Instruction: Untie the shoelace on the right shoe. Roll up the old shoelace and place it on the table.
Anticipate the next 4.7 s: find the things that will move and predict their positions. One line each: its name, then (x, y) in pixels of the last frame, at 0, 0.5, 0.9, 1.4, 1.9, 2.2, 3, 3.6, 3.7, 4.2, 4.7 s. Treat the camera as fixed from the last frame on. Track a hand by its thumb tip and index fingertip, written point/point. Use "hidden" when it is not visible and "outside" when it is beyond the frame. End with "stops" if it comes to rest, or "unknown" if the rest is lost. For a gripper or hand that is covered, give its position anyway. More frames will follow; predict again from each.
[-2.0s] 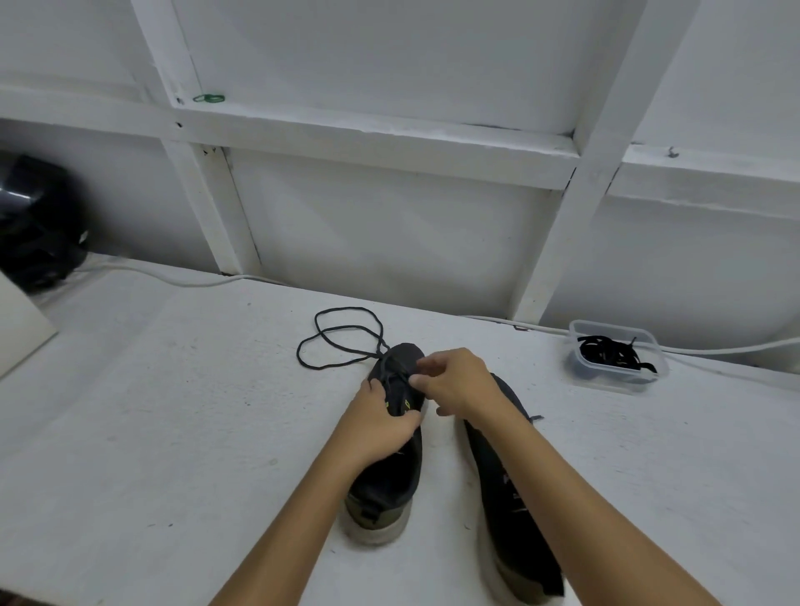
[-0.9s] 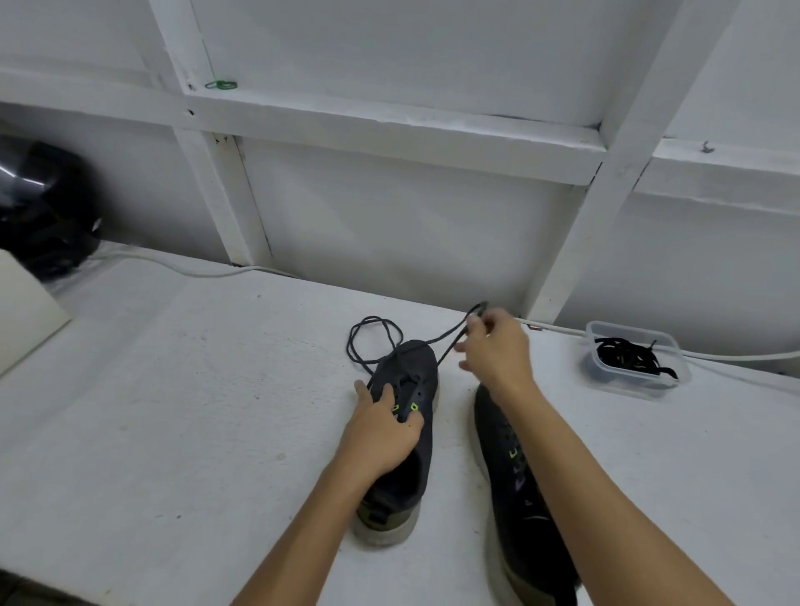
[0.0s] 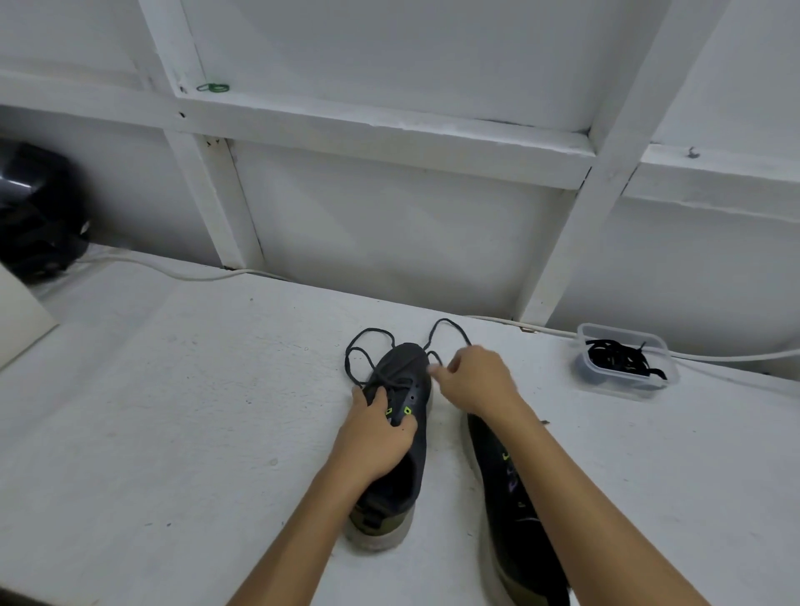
dark grey shoelace: (422, 350) (432, 343) (420, 346) (440, 336) (436, 333) (438, 338) (440, 341) (444, 338) (445, 336) (498, 352) (503, 343)
left hand: (411, 411)/(387, 384) (412, 409)/(389, 380) (410, 411)/(392, 376) (410, 410)/(391, 396) (408, 408)/(389, 398) (408, 410)/(389, 400) (407, 402)/(384, 386) (412, 405)/(400, 379) (410, 397)/(398, 380) (486, 350)/(498, 343) (486, 327)/(499, 329)
right hand: (431, 362)/(452, 376) (464, 327)/(457, 335) (400, 365)/(414, 384) (465, 323)/(459, 332) (444, 344)/(441, 351) (424, 377)/(429, 384) (430, 388)/(426, 391) (441, 373)/(439, 377) (455, 366)/(454, 371) (498, 384)/(505, 386) (517, 364)/(497, 377)

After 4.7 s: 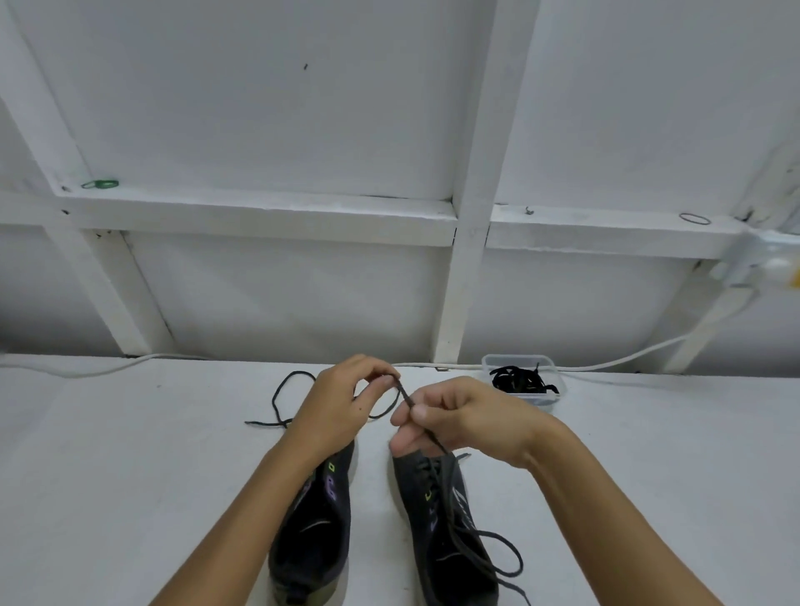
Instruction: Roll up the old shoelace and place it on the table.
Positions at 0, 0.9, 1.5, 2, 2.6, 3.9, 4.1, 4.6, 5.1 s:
dark grey shoelace: (400, 390) (443, 332) (446, 312) (427, 333) (423, 352) (425, 360) (446, 346) (433, 393) (459, 421)
left hand: (386, 377)/(397, 377) (422, 389)/(426, 406) (424, 387)/(429, 403) (428, 346)/(423, 363) (418, 337)/(423, 350) (411, 353)/(421, 367) (427, 436)/(429, 450) (419, 360)/(422, 365) (451, 409)/(452, 408)
right hand: (411, 408)/(396, 423) (444, 298)/(425, 299) (528, 266)/(411, 298) (517, 284)/(386, 327) (501, 292)/(371, 353) (498, 297)/(378, 356) (509, 298)/(406, 338) (480, 318)/(395, 402) (452, 371)/(468, 425)

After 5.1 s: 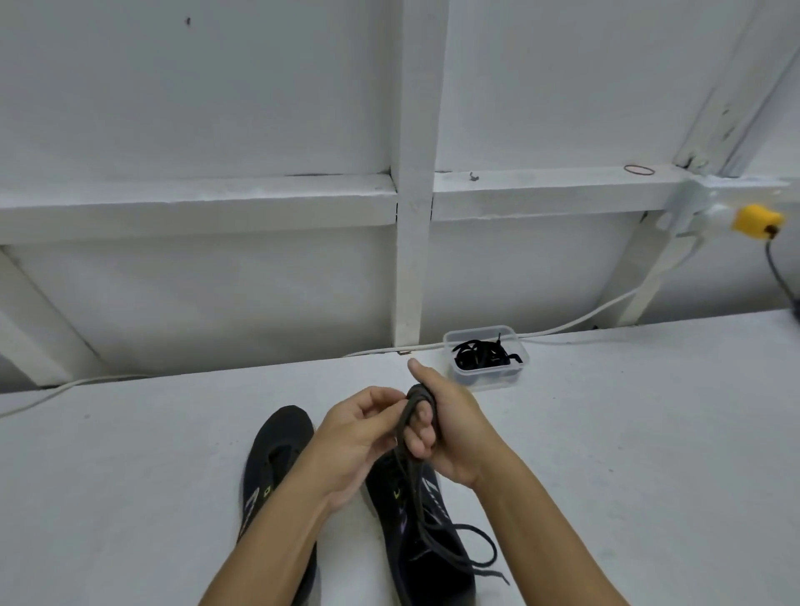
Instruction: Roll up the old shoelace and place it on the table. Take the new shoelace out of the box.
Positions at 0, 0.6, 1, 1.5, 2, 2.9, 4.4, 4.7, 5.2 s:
dark grey shoelace: (416, 419) (474, 423) (521, 433) (522, 432) (541, 426) (530, 444) stops
dark grey shoelace: (440, 535) (440, 535) (440, 535) (440, 535) (440, 535) (440, 535) (413, 478) (408, 468) (392, 454)
left hand: (407, 405)/(411, 401) (468, 413)/(476, 409) (503, 414)/(527, 413) (510, 424)/(519, 421) (528, 417)/(531, 413) (459, 414)/(464, 399) (416, 441)/(410, 444) (392, 432)/(387, 448) (354, 391)/(360, 400)
right hand: (405, 362)/(426, 420) (484, 376)/(476, 421) (524, 403)/(527, 426) (534, 395)/(503, 429) (547, 421)/(542, 438) (515, 444)/(505, 432) (415, 466)/(407, 449) (410, 475)/(410, 455) (410, 475)/(410, 460)

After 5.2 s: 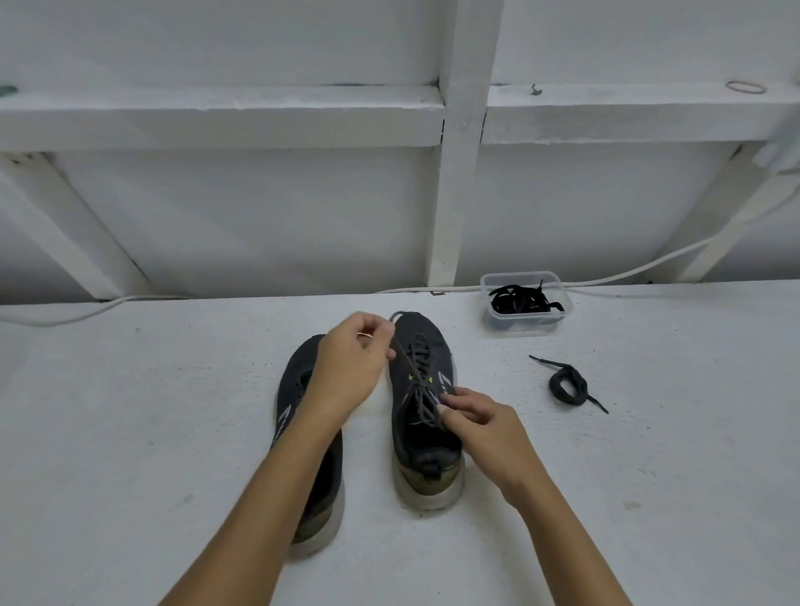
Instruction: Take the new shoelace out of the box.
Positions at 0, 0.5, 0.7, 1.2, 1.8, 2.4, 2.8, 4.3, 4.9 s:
dark grey shoelace: (420, 385) (424, 381) (424, 384) (427, 379) (421, 379) (414, 378) (403, 375) (428, 376) (420, 370)
left hand: (385, 321)/(390, 330) (364, 349)/(366, 351) (416, 415)/(416, 390) (419, 386)/(425, 378) (410, 384)/(414, 383) (408, 387)/(389, 398) (292, 319)/(300, 334) (417, 375)/(423, 381) (409, 351)/(412, 367)
right hand: (436, 408)/(437, 394) (437, 407)/(433, 396) (436, 404)/(432, 386) (427, 414)/(425, 392) (431, 402)/(423, 390) (432, 377)/(440, 391) (526, 347)/(523, 364) (411, 405)/(413, 384) (416, 405)/(423, 374)

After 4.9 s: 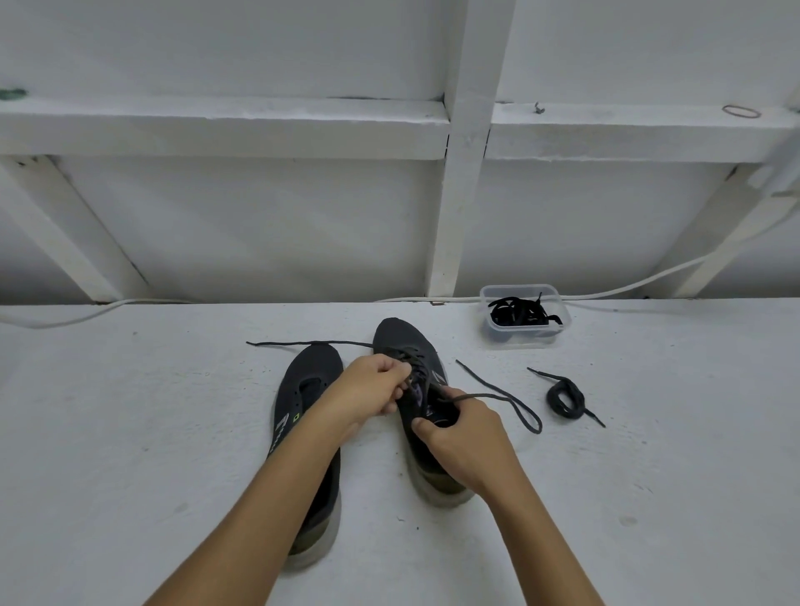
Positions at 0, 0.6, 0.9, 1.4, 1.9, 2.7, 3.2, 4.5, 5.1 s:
dark grey shoelace: (420, 381) (419, 379) (417, 376) (420, 378) (414, 373) (421, 372) (419, 376) (434, 371) (430, 370)
left hand: (408, 361)/(411, 378) (417, 382)/(414, 394) (414, 383)/(407, 397) (424, 388)/(417, 399) (412, 373)/(411, 384) (413, 374)/(411, 385) (425, 392)/(417, 401) (443, 419)/(406, 397) (438, 432)/(403, 400)
right hand: (415, 416)/(422, 384) (412, 420)/(422, 400) (414, 416)/(421, 385) (412, 413)/(423, 404) (412, 410)/(424, 401) (413, 407)/(424, 400) (414, 411)/(424, 399) (422, 395)/(422, 406) (424, 389)/(430, 404)

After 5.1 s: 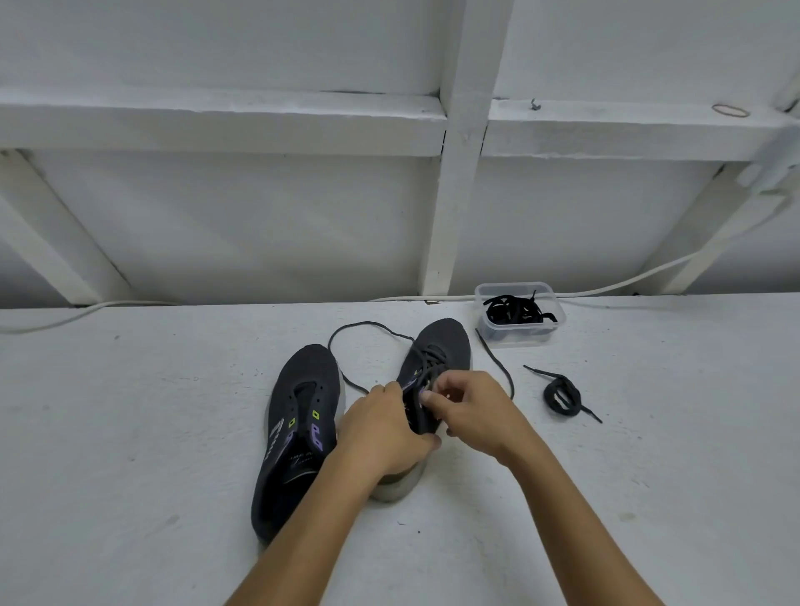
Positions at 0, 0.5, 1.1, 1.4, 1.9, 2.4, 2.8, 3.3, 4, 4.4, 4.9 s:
left hand: (438, 434)/(402, 401) (439, 424)/(394, 396) (437, 406)/(416, 397) (440, 409)/(416, 394) (438, 407)/(417, 398) (438, 409)/(417, 398) (438, 408)/(417, 396) (438, 411)/(413, 401) (421, 389)/(425, 392) (404, 369)/(410, 387) (418, 384)/(417, 394)
right hand: (423, 390)/(429, 405) (419, 398)/(421, 405) (423, 402)/(423, 405) (476, 354)/(485, 352) (426, 380)/(426, 398) (421, 390)/(427, 405) (433, 389)/(429, 399) (478, 358)/(470, 366) (418, 423)/(429, 392) (423, 414)/(431, 392) (423, 409)/(433, 390)

